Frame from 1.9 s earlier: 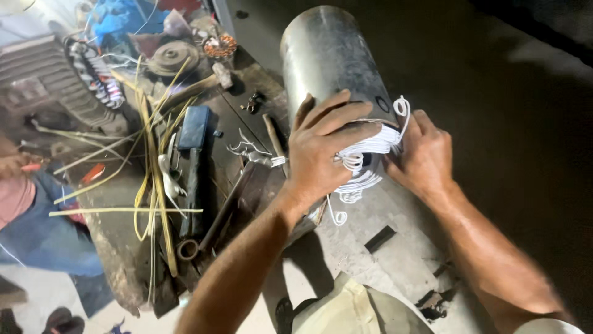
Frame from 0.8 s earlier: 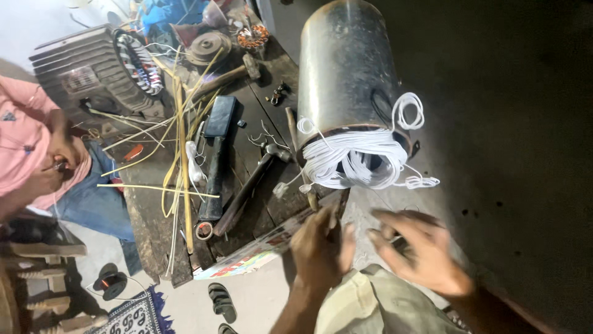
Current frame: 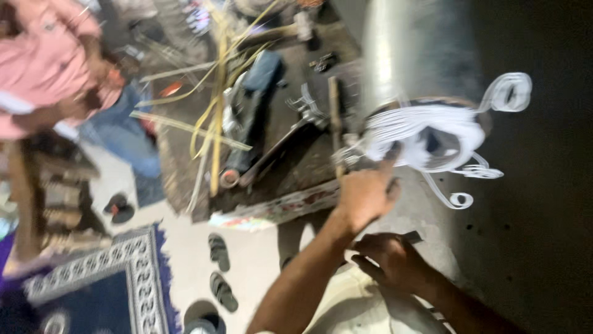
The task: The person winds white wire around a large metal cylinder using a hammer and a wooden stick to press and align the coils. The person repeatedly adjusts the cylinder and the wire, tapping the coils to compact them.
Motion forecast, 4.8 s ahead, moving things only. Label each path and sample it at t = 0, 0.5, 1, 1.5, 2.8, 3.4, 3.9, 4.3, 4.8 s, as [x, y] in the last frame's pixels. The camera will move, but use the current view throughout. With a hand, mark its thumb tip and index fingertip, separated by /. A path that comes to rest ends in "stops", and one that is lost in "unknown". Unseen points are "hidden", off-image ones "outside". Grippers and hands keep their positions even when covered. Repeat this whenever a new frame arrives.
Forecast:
ball-peen hammer with dark handle: [280, 148] [280, 148] [309, 142] [315, 153] [310, 151] stops
short bamboo wedge strip: hidden [221, 104] [221, 104] [267, 101] hidden hidden [404, 148] hidden hidden
left hand: [395, 185]/[398, 146] [273, 197]/[272, 186] [309, 187]/[301, 185] [329, 202]/[316, 176] [379, 183]/[390, 141] [375, 169]/[381, 143] [365, 167]/[372, 156] [362, 33]/[372, 26] [442, 57]/[452, 48]
right hand: [359, 261]/[354, 248] [354, 248]/[354, 239] [316, 192]/[318, 187] [307, 134]/[316, 134] [415, 166]/[423, 154] [406, 154]/[412, 145] [394, 157]/[399, 155] [381, 149]/[385, 136] [401, 162]/[398, 167]

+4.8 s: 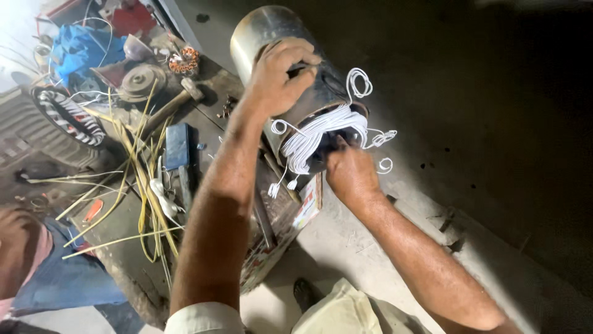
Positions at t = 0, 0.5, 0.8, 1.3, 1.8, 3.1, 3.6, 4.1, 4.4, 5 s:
large metal cylinder with white wire coils: [295, 91] [296, 82] [305, 92] [313, 73] stops
ball-peen hammer with dark handle: [261, 213] [261, 213] [261, 213] [261, 213] [261, 213] [268, 200] [449, 272] [557, 331] [496, 333] [443, 305]
flat wooden stick: [280, 174] [280, 174] [280, 174] [280, 174] [275, 155] [283, 303] [419, 280] [443, 235] [440, 235] [435, 228]
left hand: [310, 69]/[312, 59] [315, 73]/[315, 71] [307, 67]/[311, 58] [273, 260]/[271, 255] [294, 266]/[293, 259] [307, 325]/[306, 302] outside [454, 240]/[429, 246] [451, 239]/[428, 248] [453, 235]/[430, 243]
right hand: [335, 162]/[336, 168] [327, 159]/[327, 150] [330, 151]/[329, 148] [325, 220]/[329, 215] [300, 186]/[306, 176] [292, 229]/[294, 215] [430, 314]/[427, 296] [466, 307]/[463, 297] [439, 308]/[441, 290] [427, 302]/[428, 287]

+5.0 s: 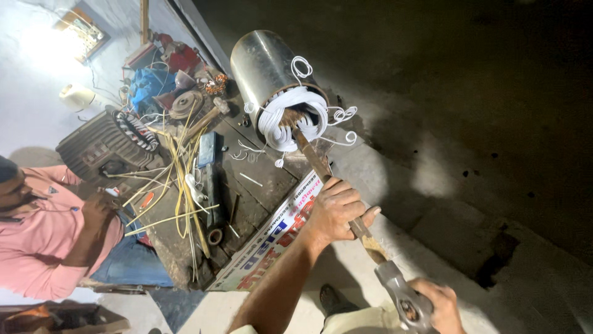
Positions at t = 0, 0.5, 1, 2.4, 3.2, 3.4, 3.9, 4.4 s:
large metal cylinder with white wire coils: [275, 83] [275, 83] [275, 83] [275, 83] [275, 83] [277, 97] [274, 98] [264, 99]
ball-peen hammer with dark handle: [406, 297] [426, 319] [404, 280] [318, 233] [270, 202] stops
flat wooden stick: [339, 195] [343, 198] [341, 190] [245, 199] [222, 184] stops
left hand: [375, 209]/[353, 216] [374, 205]/[352, 212] [372, 202]/[352, 208] [261, 229]/[265, 224] [216, 72]/[215, 65] [252, 33]/[248, 28] [270, 32]/[267, 38] [237, 73]/[246, 72]
right hand: [409, 305]/[410, 287] [415, 300]/[416, 292] [402, 291]/[407, 285] [329, 246]/[333, 227] [317, 178]/[331, 175] [307, 153]/[334, 137] [310, 145]/[320, 125] [299, 126]/[280, 94]

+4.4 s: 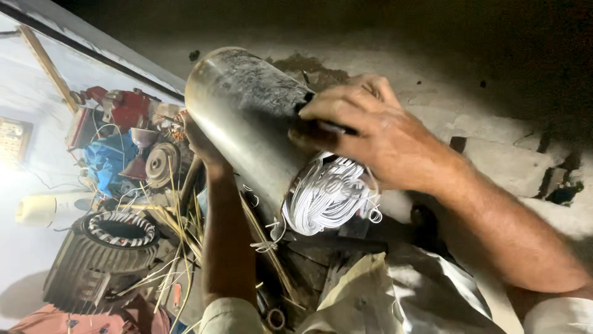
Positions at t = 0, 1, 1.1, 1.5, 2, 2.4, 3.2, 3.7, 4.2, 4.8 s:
large metal cylinder with white wire coils: [269, 135] [287, 135] [285, 146] [260, 138] [263, 141] [279, 136] [260, 136] [262, 126] [246, 148] [282, 146]
left hand: [205, 111]/[214, 101] [214, 44]/[219, 51] [204, 62]/[207, 64] [182, 114]/[199, 98] [181, 67]/[193, 62] [209, 45]/[211, 52] [182, 112]/[202, 94] [210, 180]/[200, 172] [316, 280]/[293, 256] [325, 208]/[266, 188]
right hand: [345, 154]/[305, 131] [377, 166]/[373, 115] [367, 174]/[362, 114] [335, 163]/[285, 165] [363, 185]/[410, 120] [350, 169]/[355, 122] [337, 163]/[306, 125] [443, 175]/[470, 149] [342, 191]/[356, 130] [365, 170]/[369, 126]

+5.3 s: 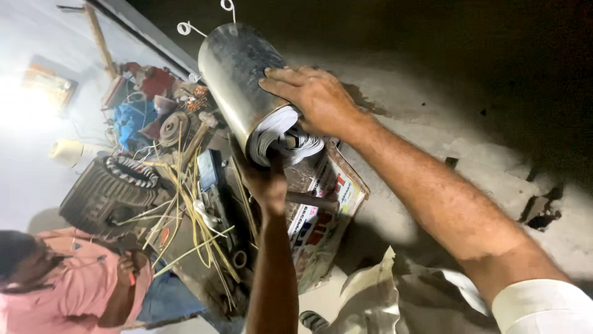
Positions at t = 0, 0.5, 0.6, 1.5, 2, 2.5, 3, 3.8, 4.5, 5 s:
large metal cylinder with white wire coils: [255, 93] [257, 87] [256, 88] [261, 84] [271, 92] [247, 126] [256, 130] [271, 86] [261, 84] [252, 85]
left hand: [276, 151]/[229, 134] [277, 138]/[253, 135] [274, 140]/[253, 138] [273, 146]/[234, 135] [230, 140]/[210, 126] [224, 92]/[222, 83] [227, 86]/[226, 74] [269, 158]/[238, 158] [286, 122]/[305, 88] [269, 133]/[251, 119]
right hand: [297, 112]/[263, 81] [306, 113]/[265, 82] [307, 117]/[267, 83] [293, 131]/[249, 100] [355, 101]/[355, 73] [368, 188]/[371, 179] [307, 176]/[316, 159] [299, 182]/[310, 126] [326, 133]/[338, 108] [302, 104]/[293, 86]

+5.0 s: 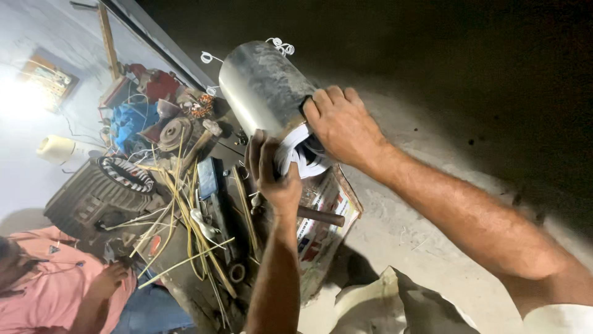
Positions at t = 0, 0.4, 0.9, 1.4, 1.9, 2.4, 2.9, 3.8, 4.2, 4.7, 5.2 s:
large metal cylinder with white wire coils: [273, 102] [292, 127] stops
ball-peen hammer with dark handle: [306, 213] [306, 213] [306, 213] [306, 213] [256, 215] [283, 213] [253, 205] [277, 204] [274, 245] [277, 202] [265, 206]
short bamboo wedge strip: hidden hidden hidden hidden [206, 241] [206, 241] [206, 241] [215, 232] [211, 244] [208, 256] [191, 290]
left hand: [288, 149]/[274, 135] [323, 188]/[303, 176] [349, 185]/[327, 151] [291, 272]/[288, 263] [244, 219]/[240, 208] [268, 228]/[258, 205] [260, 219]/[259, 214] [272, 242]/[268, 236] [268, 247]/[265, 245] [276, 259]/[274, 260] [259, 292]/[260, 281]
right hand: [321, 126]/[316, 108] [351, 162]/[362, 134] [366, 198]/[370, 186] [409, 253]/[415, 248] [317, 220]/[319, 204] [330, 237]/[341, 222] [307, 224]/[306, 207] [315, 230]/[325, 220] [311, 260]/[314, 241] [309, 211]/[307, 195] [243, 248]/[238, 236]

